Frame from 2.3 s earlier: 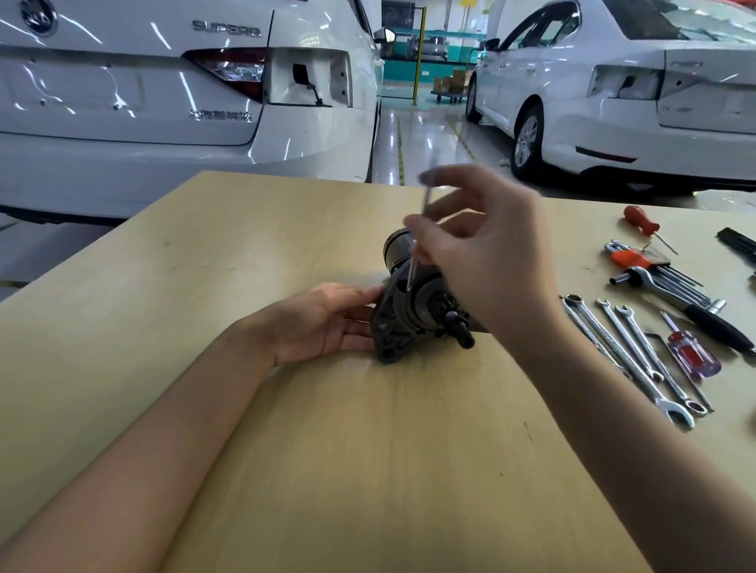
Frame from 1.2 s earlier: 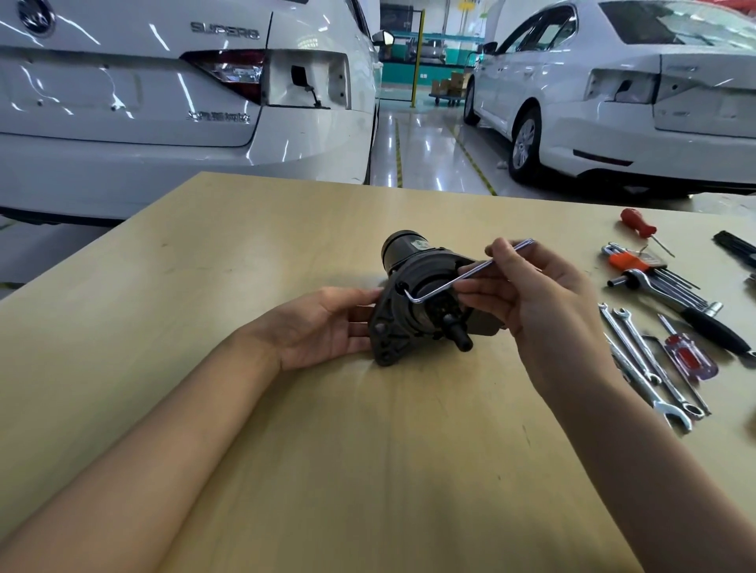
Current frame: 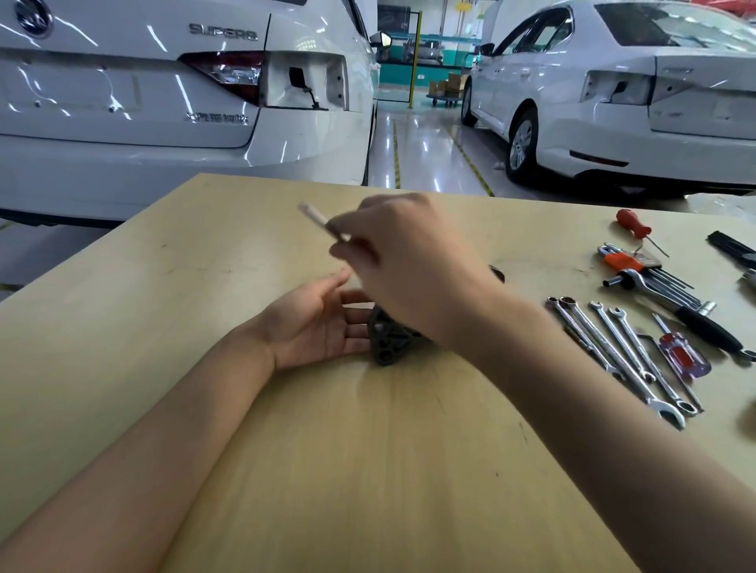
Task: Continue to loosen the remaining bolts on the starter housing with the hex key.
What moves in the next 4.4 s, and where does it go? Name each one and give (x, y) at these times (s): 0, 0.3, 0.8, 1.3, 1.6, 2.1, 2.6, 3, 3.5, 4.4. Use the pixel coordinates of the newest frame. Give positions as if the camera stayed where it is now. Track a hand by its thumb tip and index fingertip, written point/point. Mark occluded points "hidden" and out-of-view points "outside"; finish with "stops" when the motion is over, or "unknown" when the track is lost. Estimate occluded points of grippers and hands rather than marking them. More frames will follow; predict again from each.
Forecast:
silver L-shaped hex key: (345, 240) (356, 341) (469, 272) (468, 279) (468, 276) (466, 271) (460, 256) (427, 228) (359, 341) (467, 277)
left hand: (356, 276)/(391, 299) (324, 260)/(368, 293) (348, 264)/(380, 297) (350, 269)/(382, 298) (352, 270)/(382, 299) (384, 292)/(414, 301) (383, 293)/(412, 302) (381, 291)/(409, 303) (341, 262)/(387, 298) (352, 268)/(386, 300)
right hand: (334, 240)/(327, 236) (337, 331)/(325, 343) (485, 246)/(501, 215) (494, 249)/(493, 234) (489, 248)/(491, 252) (485, 245)/(492, 251) (465, 235)/(481, 217) (410, 223)/(420, 184) (338, 333)/(325, 341) (487, 255)/(486, 262)

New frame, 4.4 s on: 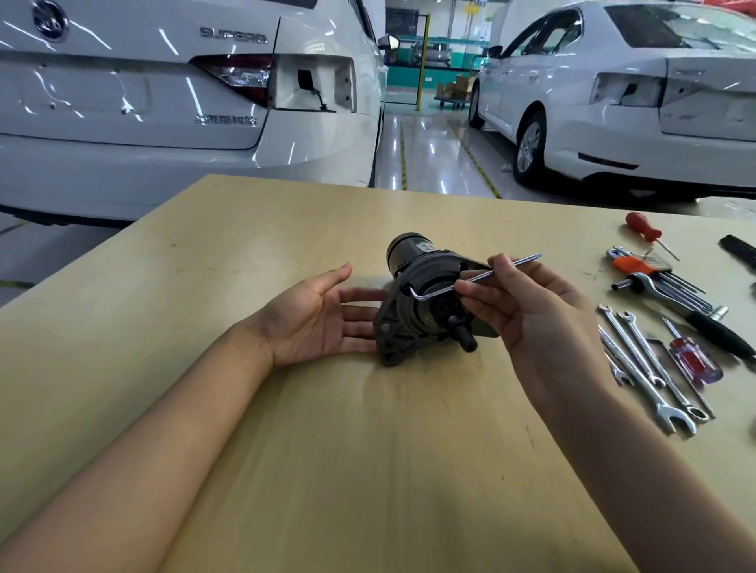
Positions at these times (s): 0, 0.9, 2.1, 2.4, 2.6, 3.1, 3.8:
silver L-shaped hex key: (474, 279) (472, 281) (363, 336) (458, 269) (474, 274) stops
right hand: (494, 256)/(493, 264) (493, 261)/(493, 273) (343, 334)/(328, 341) (468, 246)/(474, 244) (500, 247)/(493, 256) (495, 252)/(495, 264) (491, 246)/(490, 256)

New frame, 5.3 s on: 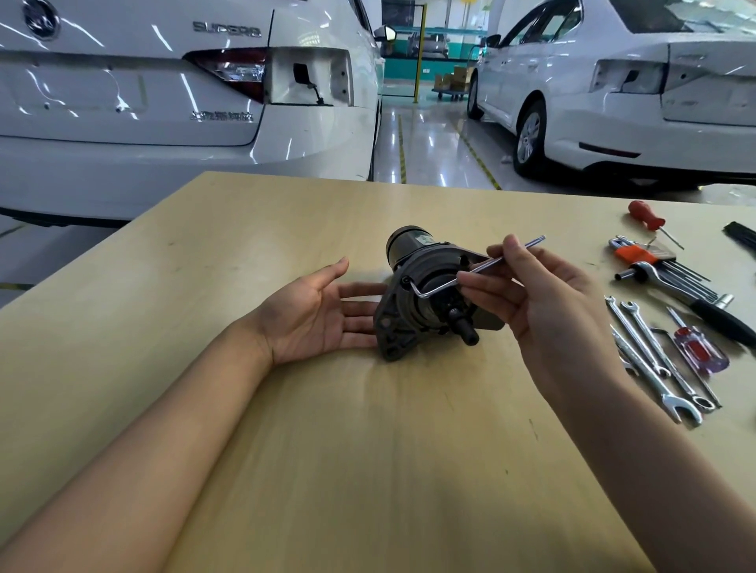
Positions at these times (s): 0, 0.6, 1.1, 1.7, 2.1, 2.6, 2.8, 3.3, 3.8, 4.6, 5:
silver L-shaped hex key: (476, 269) (475, 268) (474, 271) (344, 245) (348, 302) (480, 261) (477, 262) (483, 259) (474, 266) (340, 250) (335, 316)
right hand: (507, 237)/(490, 254) (503, 240)/(493, 259) (503, 242)/(496, 262) (354, 251)/(346, 246) (369, 300)/(361, 299) (500, 232)/(497, 248) (497, 234)/(494, 250) (503, 233)/(500, 248) (495, 239)/(492, 251) (353, 268)/(343, 264) (364, 304)/(361, 308)

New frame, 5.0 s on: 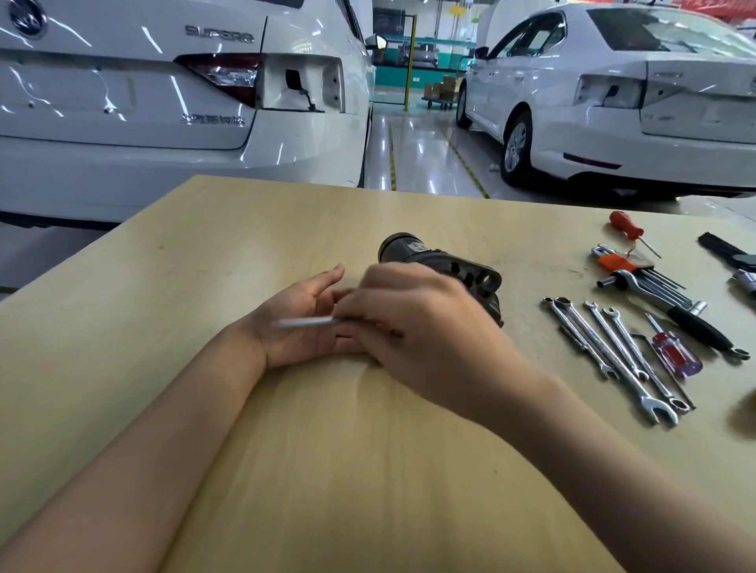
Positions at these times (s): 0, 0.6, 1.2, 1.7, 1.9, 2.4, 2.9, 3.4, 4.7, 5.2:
silver L-shaped hex key: (331, 320) (462, 269) (459, 262) (336, 330) (358, 346) (472, 263) (466, 270) (463, 271) (391, 279) (467, 271)
left hand: (346, 275)/(381, 297) (350, 270)/(385, 303) (351, 270)/(385, 303) (356, 290)/(398, 308) (349, 266)/(382, 296) (351, 270)/(387, 303) stops
right hand: (359, 308)/(356, 312) (468, 250)/(469, 250) (454, 251)/(464, 249) (349, 314)/(334, 332) (356, 332)/(338, 349) (483, 242)/(473, 243) (482, 246)/(476, 253) (482, 248)/(474, 256) (385, 285)/(377, 278) (479, 249)/(477, 258)

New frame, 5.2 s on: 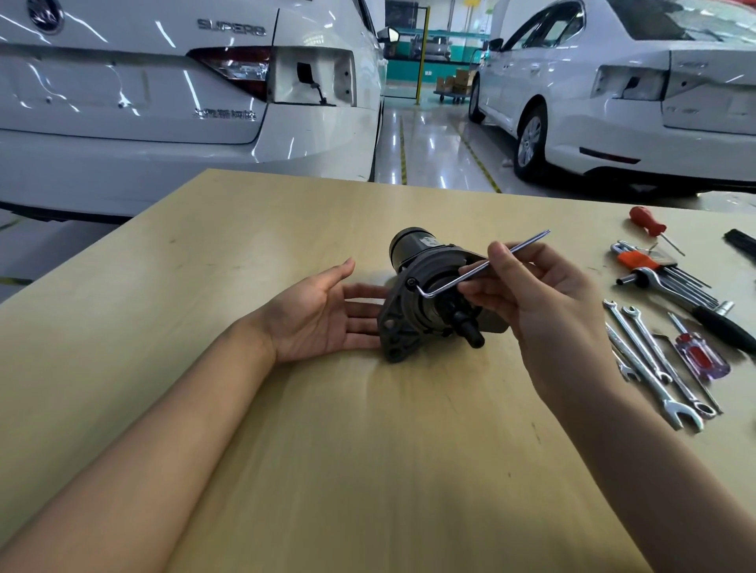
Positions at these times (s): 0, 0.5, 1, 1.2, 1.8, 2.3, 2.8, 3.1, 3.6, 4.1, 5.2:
silver L-shaped hex key: (482, 267) (480, 267) (479, 269) (470, 246) (385, 348) (492, 257) (483, 265) (479, 266) (481, 268) (475, 251) (484, 261)
left hand: (361, 264)/(395, 300) (361, 263)/(396, 299) (361, 263)/(395, 299) (361, 264)/(395, 299) (356, 263)/(392, 297) (361, 263)/(394, 300) (361, 263)/(396, 299) (361, 263)/(395, 299) (361, 263)/(396, 300) (389, 285)/(413, 297) (396, 282)/(420, 295)
right hand: (495, 244)/(492, 254) (492, 245)/(489, 255) (485, 244)/(486, 255) (468, 228)/(473, 237) (370, 319)/(390, 346) (510, 238)/(474, 245) (507, 250)/(493, 245) (503, 251)/(489, 248) (505, 253)/(492, 251) (464, 260)/(489, 248) (507, 234)/(464, 234)

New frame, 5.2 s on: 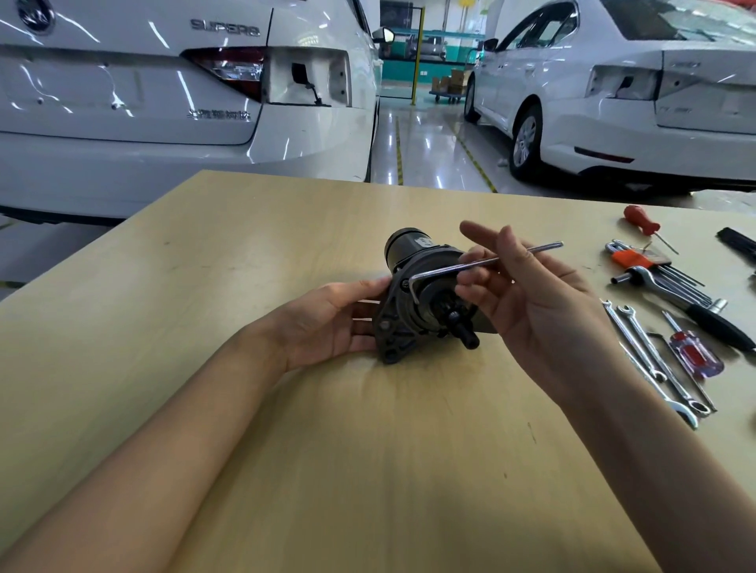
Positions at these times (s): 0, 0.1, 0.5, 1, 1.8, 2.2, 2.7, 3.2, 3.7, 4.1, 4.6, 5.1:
silver L-shaped hex key: (478, 262) (475, 268) (473, 274) (478, 275) (452, 232) (432, 227) (335, 323) (472, 270) (474, 271) (472, 260) (360, 338) (479, 260)
left hand: (391, 284)/(415, 297) (391, 284)/(415, 296) (392, 285)/(414, 300) (417, 298)/(421, 306) (398, 301)/(411, 303) (376, 292)/(398, 305) (358, 265)/(387, 300) (365, 264)/(392, 304) (368, 268)/(393, 305) (368, 270)/(394, 306) (351, 263)/(403, 297) (350, 253)/(393, 304)
right hand: (501, 235)/(458, 235) (491, 244)/(465, 246) (474, 267)/(493, 257) (476, 264)/(496, 259) (446, 220)/(450, 198) (414, 217)/(414, 193) (360, 313)/(335, 321) (477, 256)/(480, 261) (478, 257)/(482, 262) (468, 249)/(482, 254) (356, 320)/(342, 337) (480, 253)/(482, 262)

